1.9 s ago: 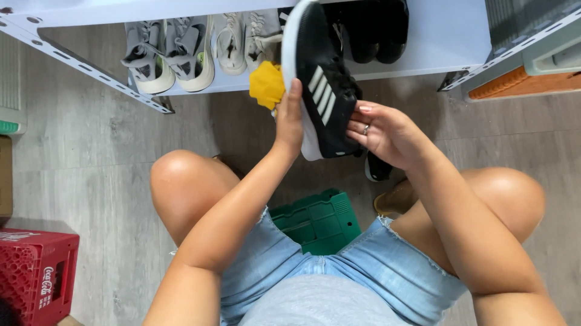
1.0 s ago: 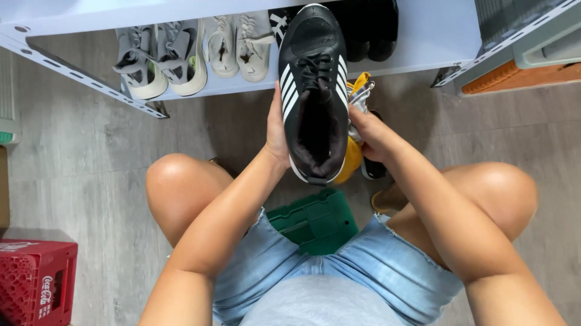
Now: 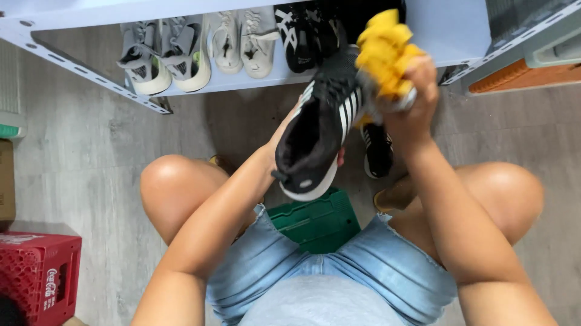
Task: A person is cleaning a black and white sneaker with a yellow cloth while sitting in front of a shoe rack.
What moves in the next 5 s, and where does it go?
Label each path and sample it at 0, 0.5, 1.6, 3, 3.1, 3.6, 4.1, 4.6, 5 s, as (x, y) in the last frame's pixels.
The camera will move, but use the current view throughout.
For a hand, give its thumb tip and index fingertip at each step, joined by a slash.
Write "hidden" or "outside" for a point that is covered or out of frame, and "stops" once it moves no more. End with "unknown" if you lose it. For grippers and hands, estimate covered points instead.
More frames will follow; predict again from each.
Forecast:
black sneaker with white stripes: (322, 125) (339, 129) (278, 85) (348, 109) (331, 109) (352, 127) (338, 102) (315, 89) (337, 120)
yellow and grey cloth: (385, 62) (420, 49) (337, 99) (395, 57) (362, 78) (408, 59) (380, 84) (371, 78) (404, 71)
left hand: (279, 90)/(322, 89) (307, 94)/(351, 107) (259, 74)/(283, 83) (344, 113)/(330, 102) (325, 89)/(325, 91) (345, 121)/(347, 104) (314, 82)/(338, 97) (286, 67)/(329, 70) (319, 94)/(358, 112)
right hand: (377, 82)/(396, 76) (407, 76)/(429, 77) (325, 140)/(326, 123) (374, 75)/(402, 57) (354, 111)/(364, 83) (403, 62)/(421, 50) (374, 78)/(378, 72) (350, 106)/(369, 80) (395, 75)/(430, 38)

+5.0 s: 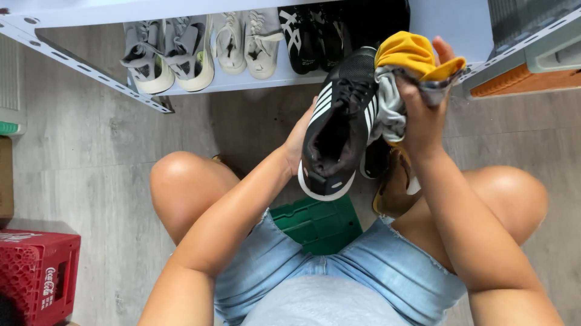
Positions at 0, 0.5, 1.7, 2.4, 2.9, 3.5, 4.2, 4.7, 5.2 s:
black sneaker with white stripes: (340, 122) (316, 100) (335, 117) (322, 102) (324, 100) (286, 82) (331, 120) (312, 84) (328, 97)
yellow and grey cloth: (409, 74) (370, 110) (400, 79) (372, 106) (375, 98) (344, 122) (365, 105) (337, 124) (354, 110)
left hand: (322, 96)/(361, 114) (286, 86)/(324, 86) (314, 96)/(353, 113) (296, 79)/(335, 86) (297, 76)/(337, 80) (261, 69)/(275, 80) (358, 159)/(319, 131) (318, 92)/(296, 86) (328, 100)/(314, 85)
right hand: (400, 78)/(434, 42) (355, 125)/(364, 98) (391, 85)/(404, 69) (352, 100)/(356, 97) (360, 93)/(362, 88) (336, 122)/(351, 103) (356, 101)/(370, 87) (329, 128)/(338, 108) (345, 112)/(359, 90)

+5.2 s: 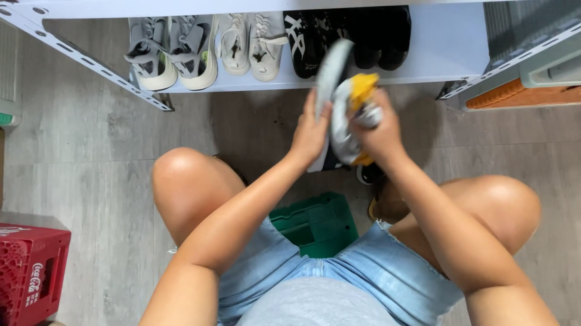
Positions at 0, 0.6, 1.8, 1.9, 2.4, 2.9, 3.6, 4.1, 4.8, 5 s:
black sneaker with white stripes: (330, 100) (350, 127) (337, 127) (335, 126) (328, 119) (298, 94) (331, 111) (276, 80) (347, 142) (327, 122)
yellow and grey cloth: (355, 113) (396, 87) (392, 90) (387, 92) (375, 100) (352, 131) (376, 98) (345, 129) (383, 86) (342, 103)
left hand: (330, 102)/(317, 87) (345, 120)/(338, 99) (325, 101)/(355, 121) (325, 97)/(355, 115) (311, 88)/(345, 102) (295, 81)/(329, 87) (310, 89)/(343, 95) (248, 76)/(271, 68) (351, 140)/(331, 119) (320, 112)/(308, 107)
right hand: (346, 115)/(360, 94) (389, 79)/(406, 64) (391, 82)/(401, 72) (387, 78)/(393, 70) (383, 77)/(395, 61) (355, 100)/(370, 81) (363, 86)/(373, 75) (343, 120)/(347, 101) (391, 72)/(408, 64) (339, 119)/(349, 89)

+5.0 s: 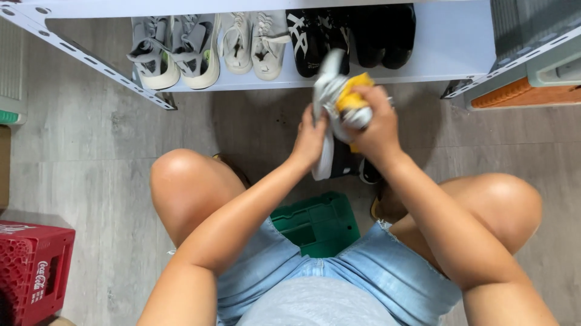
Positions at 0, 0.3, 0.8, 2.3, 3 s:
black sneaker with white stripes: (330, 122) (292, 91) (304, 86) (332, 130) (328, 135)
yellow and grey cloth: (346, 102) (337, 128) (391, 92) (373, 86) (357, 97)
left hand: (324, 112)/(311, 106) (276, 75)/(285, 86) (271, 78)/(305, 74) (346, 115)/(329, 107) (344, 139)/(322, 106)
right hand: (342, 119)/(353, 89) (332, 155)/(326, 129) (412, 75)/(404, 78) (348, 132)/(349, 96) (346, 116)/(364, 89)

